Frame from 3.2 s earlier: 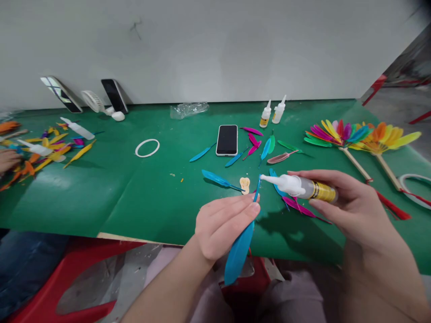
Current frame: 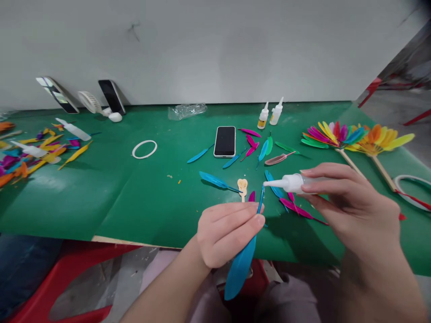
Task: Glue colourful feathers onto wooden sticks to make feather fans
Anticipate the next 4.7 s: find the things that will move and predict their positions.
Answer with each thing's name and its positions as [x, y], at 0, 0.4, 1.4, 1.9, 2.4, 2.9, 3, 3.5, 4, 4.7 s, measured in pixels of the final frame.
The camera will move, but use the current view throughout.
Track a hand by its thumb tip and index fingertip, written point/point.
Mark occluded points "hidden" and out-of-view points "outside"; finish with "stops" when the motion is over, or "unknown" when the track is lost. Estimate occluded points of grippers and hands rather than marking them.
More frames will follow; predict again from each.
white glue bottle with yellow label: [298, 184] [301, 185] [324, 171] [310, 194] [309, 189] [304, 188] [307, 189] [303, 191] [301, 192] [298, 197]
blue feather: [243, 257] [238, 255] [218, 234] [226, 235] stops
left hand: [252, 231]/[269, 220] [253, 228]/[269, 222] [235, 215]/[249, 209] [242, 220]/[255, 212] [244, 220]/[257, 211] [246, 222]/[255, 212] [247, 222]/[256, 212] [244, 223]/[255, 213] [242, 218]/[256, 210] [241, 220]/[255, 211]
right hand: [305, 193]/[302, 191] [315, 193]/[304, 194] [315, 181]/[334, 165] [303, 203]/[306, 183] [303, 199]/[306, 180] [301, 196]/[304, 179] [302, 197]/[304, 179] [300, 196]/[302, 180] [302, 195]/[299, 181] [301, 193]/[294, 185]

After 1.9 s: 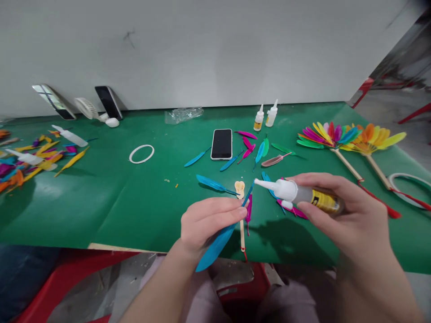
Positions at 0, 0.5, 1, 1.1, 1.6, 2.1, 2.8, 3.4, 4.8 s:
white glue bottle with yellow label: [303, 196] [302, 191] [297, 190] [300, 190] [296, 193] [294, 194] [292, 198] [312, 167] [293, 166]
blue feather: [221, 240] [220, 241] [219, 243] [220, 242] [220, 243] [220, 242] [221, 243] [215, 240] [260, 185]
left hand: [237, 223]/[250, 215] [239, 223]/[250, 214] [240, 225]/[249, 215] [241, 226]/[250, 216] [238, 226]/[249, 216] [238, 221]/[249, 213] [236, 223]/[249, 214] [231, 216]/[236, 209] [245, 200]/[246, 203]
right hand: [298, 204]/[299, 185] [297, 200]/[299, 182] [295, 198]/[297, 181] [296, 198]/[298, 181] [294, 198]/[296, 181] [295, 196]/[293, 183] [295, 195]/[288, 187] [304, 170]/[309, 155] [252, 188]/[260, 199]

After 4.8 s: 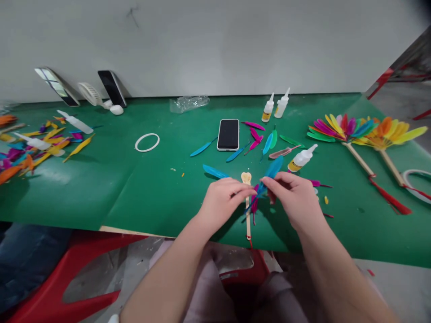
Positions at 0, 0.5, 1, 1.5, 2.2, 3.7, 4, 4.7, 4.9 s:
blue feather: [269, 175] [273, 171] [273, 170] [269, 171] [264, 166] [270, 168] stops
blue feather: [215, 172] [211, 169] [213, 172] [204, 167] [226, 171] [208, 168] stops
left hand: [253, 189]/[254, 193] [235, 183]/[236, 182] [242, 188]/[245, 186] [228, 176]/[231, 174] [228, 175]/[232, 165] [236, 182]/[243, 182] stops
right hand: [261, 178]/[268, 190] [270, 169]/[271, 168] [268, 168]/[269, 167] [271, 168]/[281, 152] [261, 182]/[254, 178] [254, 193]/[243, 188] [252, 193]/[243, 187] stops

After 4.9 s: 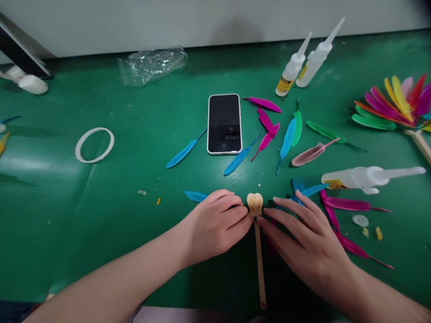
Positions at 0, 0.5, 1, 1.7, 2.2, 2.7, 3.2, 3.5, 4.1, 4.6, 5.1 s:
blue feather: [303, 193] [302, 192] [299, 195] [296, 195] [301, 192] [301, 192] [305, 189] [297, 194] [301, 199] [299, 205] [299, 204]
left hand: [248, 224]/[255, 218] [247, 223]/[255, 218] [248, 223]/[255, 217] [249, 222]/[257, 218] [249, 223]/[256, 218] [249, 223]/[256, 217] [249, 223]/[256, 218] [247, 220]/[256, 216] [251, 224]/[257, 221] [248, 227]/[258, 225] [253, 230]/[259, 228]
right hand: [272, 233]/[258, 222] [274, 233]/[260, 222] [276, 233]/[259, 223] [296, 228]/[289, 221] [271, 234]/[259, 226] [271, 234]/[255, 223] [277, 229]/[263, 223] [335, 256]/[329, 236] [303, 211]/[320, 212] [285, 207]/[285, 197] [282, 208]/[282, 195]

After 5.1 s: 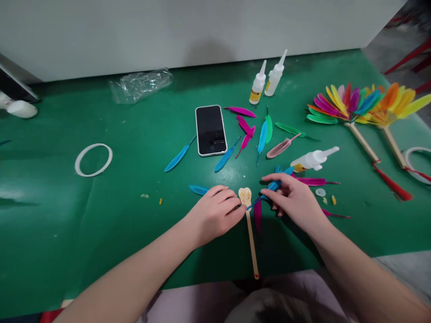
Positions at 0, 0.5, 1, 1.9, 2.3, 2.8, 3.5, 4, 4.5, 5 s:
blue feather: [273, 186] [274, 186] [274, 186] [275, 186] [275, 187] [276, 184] [276, 185] [279, 185] [284, 186] [285, 196]
blue feather: [199, 190] [200, 190] [201, 190] [201, 190] [201, 190] [202, 189] [199, 188] [201, 187] [202, 187] [219, 212]
left hand: [241, 210]/[246, 209] [242, 211]/[247, 210] [245, 211]/[246, 210] [246, 214]/[249, 212] [247, 213]/[249, 213] [248, 209]/[246, 211] [242, 207]/[244, 207] [243, 207]/[242, 208] [243, 209]/[244, 208] [230, 217]/[239, 209]
right hand: [262, 190]/[262, 181] [262, 191]/[261, 183] [262, 190]/[261, 184] [263, 191]/[261, 186] [262, 190]/[261, 185] [282, 195]/[281, 178] [255, 224]/[248, 214] [254, 218]/[246, 215] [254, 217]/[245, 214] [253, 259]/[271, 263]

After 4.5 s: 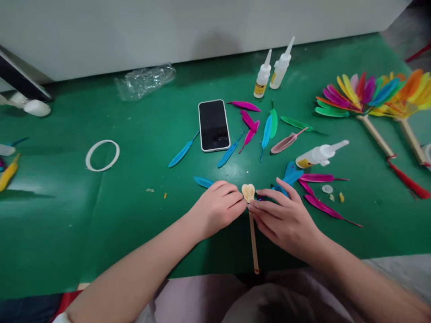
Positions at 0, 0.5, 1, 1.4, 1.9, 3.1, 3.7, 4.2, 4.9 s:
blue feather: [288, 181] [288, 192] [337, 190] hidden [261, 181] [262, 176] [263, 183] [229, 172] [238, 186]
wooden fan stick with red tassel: [253, 228] [254, 231] [269, 232] [253, 299] [230, 233] [229, 226] [226, 237] [236, 226] [231, 227]
blue feather: [205, 182] [220, 206] [198, 191] [143, 234] [162, 197] [164, 199] [158, 209] [215, 210] [186, 221]
left hand: [245, 205]/[246, 203] [231, 211]/[241, 203] [218, 275]/[231, 264] outside/[270, 289] [225, 238]/[231, 217] unknown
right hand: [256, 212]/[247, 210] [254, 253]/[272, 258] [275, 271]/[278, 271] outside/[252, 301] [227, 253]/[225, 241] [224, 254]/[221, 239] [224, 254]/[221, 239] [240, 250]/[237, 227] [231, 248]/[235, 228]

